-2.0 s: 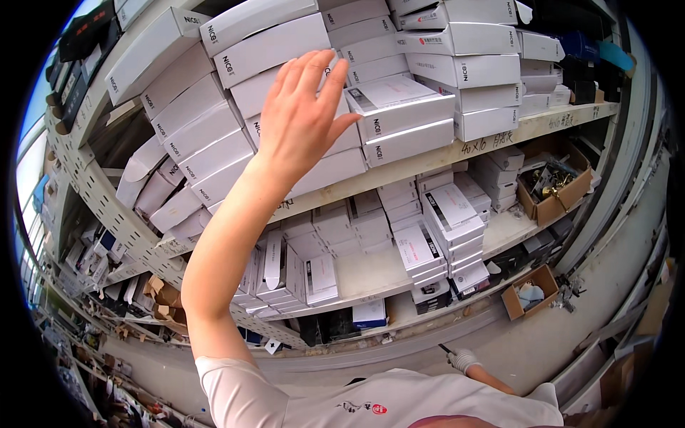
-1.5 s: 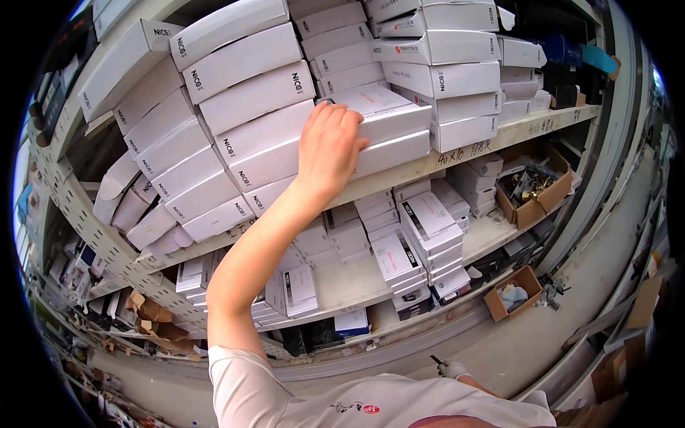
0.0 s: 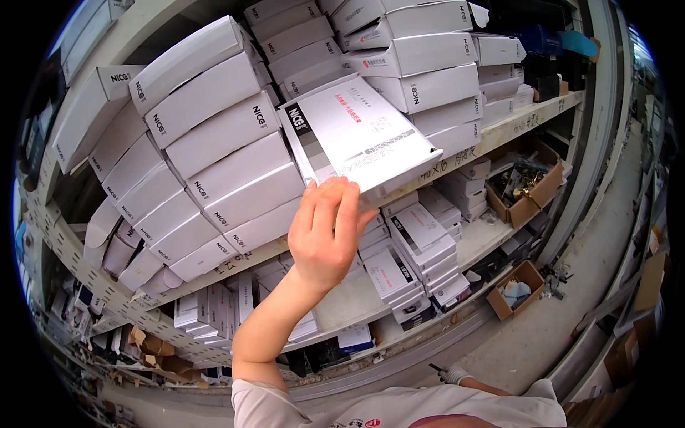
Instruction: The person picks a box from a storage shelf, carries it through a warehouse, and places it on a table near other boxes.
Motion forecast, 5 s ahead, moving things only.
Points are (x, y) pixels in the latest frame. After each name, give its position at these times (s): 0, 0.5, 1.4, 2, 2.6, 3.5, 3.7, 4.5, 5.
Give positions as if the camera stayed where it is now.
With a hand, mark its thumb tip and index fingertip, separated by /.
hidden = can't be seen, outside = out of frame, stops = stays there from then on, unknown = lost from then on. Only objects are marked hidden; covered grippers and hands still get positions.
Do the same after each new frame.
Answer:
white NICE cardboard box: (359, 136) (382, 144) stops
white NICE cardboard box: hidden hidden outside (286, 5) (367, 11) (408, 21) (413, 11) outside outside
white NICE box with loose end flap: (499, 49) (499, 49) (499, 49) (499, 49) (499, 49) (499, 49) (499, 49) (499, 49) (524, 62)
metal blade with green ribbon: (437, 368) (444, 369) (463, 375) (448, 370) (455, 369) (452, 369) (452, 363) (477, 330) (496, 313)
left hand: (358, 204)/(353, 186) (388, 75)/(354, 23) outside (316, 40)/outside (376, 85)/(411, 61) (397, 107)/(429, 89) (394, 85)/(442, 49) outside (493, 75)/(515, 50)
right hand: (438, 373)/(439, 376) (446, 373)/(446, 376) (463, 380)/(458, 382) (449, 373)/(446, 376) (456, 375)/(454, 377) (450, 376)/(447, 377) (452, 368)/(449, 370) (478, 334)/(476, 337) (495, 317)/(492, 313)

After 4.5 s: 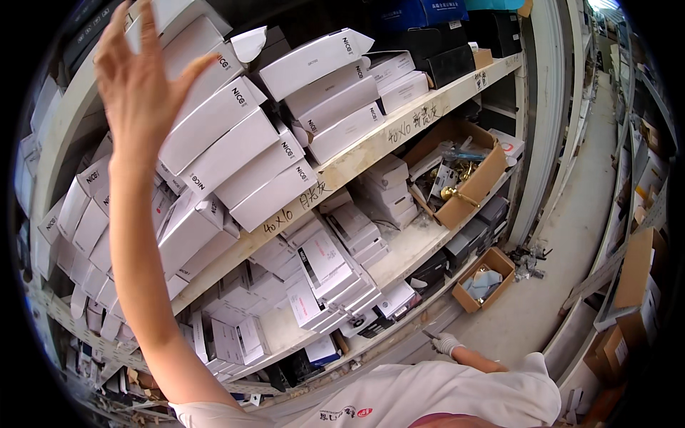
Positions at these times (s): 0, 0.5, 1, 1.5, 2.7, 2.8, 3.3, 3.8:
white NICE box with loose end flap: (316, 62) (339, 61) (418, 265) (346, 341) (329, 342) (341, 342) stops
white NICE cardboard box: (326, 89) (326, 89) (326, 89) (326, 89) (326, 89) (311, 91) (319, 73) (335, 81)
metal blade with green ribbon: (431, 336) (445, 320) hidden hidden (345, 40) (313, 46) (367, 68) (378, 86)
left hand: (196, 50)/outside (304, 98)/(314, 54) (386, 308)/(394, 306) (329, 385)/(334, 384) (319, 365)/(303, 345) (331, 368)/(314, 348) (343, 367)/(321, 349) (341, 368)/(322, 350)
right hand: (432, 341)/(431, 343) (444, 325)/(441, 320) (497, 255)/(472, 246) (393, 328)/(385, 319) (339, 95)/(339, 65) (328, 90)/(323, 64) (330, 56)/(334, 51) (373, 110)/(360, 96)

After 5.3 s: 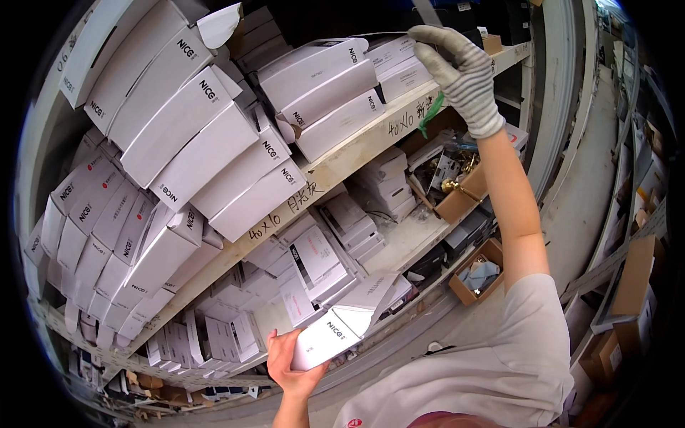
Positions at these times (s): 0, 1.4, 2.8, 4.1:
white NICE box with loose end flap: (337, 326) (308, 38) (311, 39) (314, 34)
white NICE box with red logo: (340, 124) (340, 124) (345, 127) (351, 133)
metal blade with green ribbon: (428, 17) (346, 90) (389, 76) (362, 88)
left hand: (331, 356)/(304, 334) (314, 107)/(291, 30) (303, 96)/(308, 25) (302, 103)/(332, 42)
right hand: (417, 49)/(415, 31) (370, 113)/(355, 99) (393, 112)/(386, 96) (383, 119)/(364, 105)

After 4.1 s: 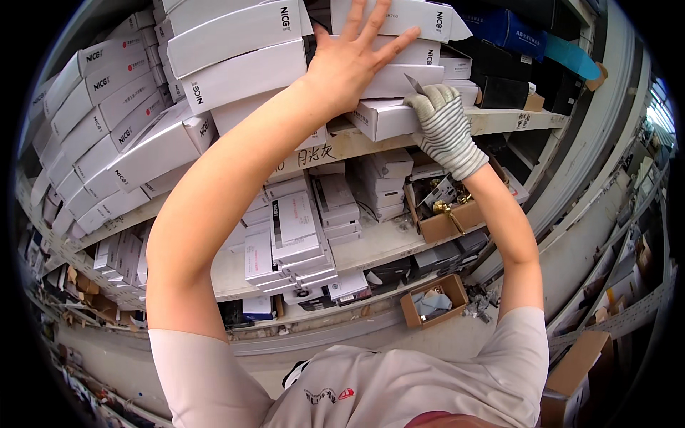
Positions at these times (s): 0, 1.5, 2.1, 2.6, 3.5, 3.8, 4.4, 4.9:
white NICE box with loose end flap: (398, 19) (382, 72) hidden hidden hidden hidden hidden hidden
white NICE box with red logo: (391, 118) (548, 202) (355, 308) (241, 344) (207, 353) (200, 362) (178, 359) (178, 364)
metal blade with green ribbon: (415, 86) (582, 289) (380, 349) (250, 357) (211, 363) (203, 370) (179, 367) (180, 373)
left hand: (359, 72)/(412, 34) (375, 125)/(374, 100) (318, 316)/(345, 324) (237, 356)/(240, 353) (204, 369)/(207, 363) (201, 376)/(202, 369) (173, 373)/(179, 366) (174, 378)/(180, 372)
right hand: (419, 120)/(411, 100) (571, 270)/(600, 261) (394, 337)/(385, 338) (258, 354)/(250, 338) (194, 306)/(195, 298) (196, 284)/(198, 277) (186, 276)/(193, 270) (157, 259)/(174, 264)

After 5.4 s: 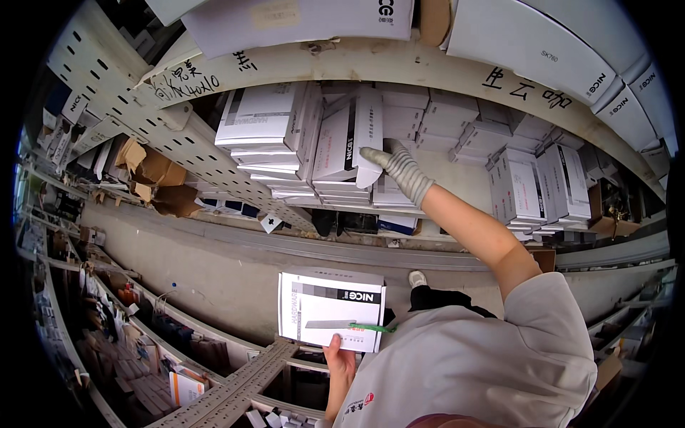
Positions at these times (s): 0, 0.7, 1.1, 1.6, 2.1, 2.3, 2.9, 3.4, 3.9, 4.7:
white NICE box with red logo: (331, 310) (330, 320) (324, 322) (323, 324) (322, 321) (323, 317) (352, 304) (392, 323) (377, 310) (375, 305)
metal blade with green ribbon: (339, 324) (338, 333) (333, 334) (330, 337) (330, 336) (331, 331) (354, 320) (398, 336) (384, 325) (380, 321)
white NICE cardboard box: hidden hidden hidden hidden hidden hidden (552, 117) (544, 118) (556, 148) (558, 156)
left hand: (337, 337)/(330, 320) (337, 346)/(327, 329) (332, 347)/(324, 331) (330, 350)/(321, 333) (327, 348)/(322, 331) (327, 343)/(322, 325) (349, 333)/(345, 312) (397, 350)/(385, 331) (383, 339)/(370, 319) (378, 335)/(368, 316)
right hand: (361, 150)/(377, 143) (351, 118)/(361, 89) (362, 121)/(387, 100) (370, 127)/(382, 124) (377, 142)/(396, 142) (398, 154)/(417, 149) (557, 131)/(578, 116) (557, 112)/(564, 94) (548, 163)/(551, 161) (549, 187)/(549, 183)

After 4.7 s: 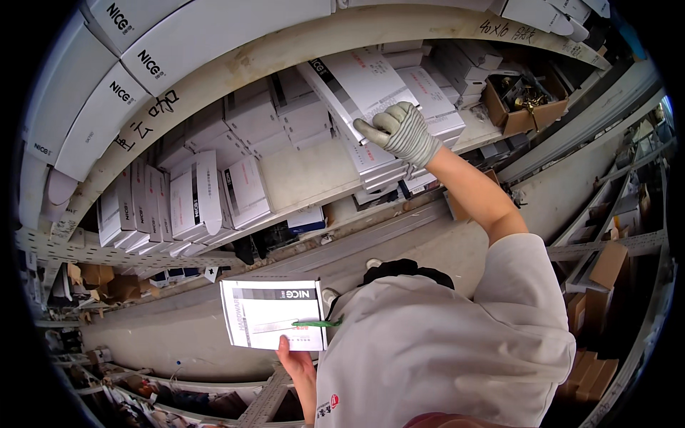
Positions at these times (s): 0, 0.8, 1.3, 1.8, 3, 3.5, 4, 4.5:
white NICE box with red logo: (273, 314) (284, 326) (262, 316) (267, 311) (355, 269) (374, 278) (367, 288) (356, 297)
metal blade with green ribbon: (285, 325) (294, 337) (270, 331) (274, 327) (358, 287) (381, 295) (377, 308) (365, 311)
white NICE cardboard box: (359, 91) (326, 48) (317, 60) (317, 60) hidden hidden hidden hidden
left hand: (283, 339)/(277, 324) (291, 350)/(285, 334) (264, 342)/(260, 325) (265, 338)/(262, 320) (364, 298)/(354, 279) (391, 308)/(379, 290) (386, 318)/(373, 300) (371, 324)/(361, 306)
right hand: (373, 127)/(357, 126) (344, 41)/(350, 16) (375, 123)/(365, 93) (362, 148)/(351, 119) (455, 124)/(453, 123) (439, 99)/(435, 101) (414, 74)/(420, 69) (424, 91)/(425, 85)

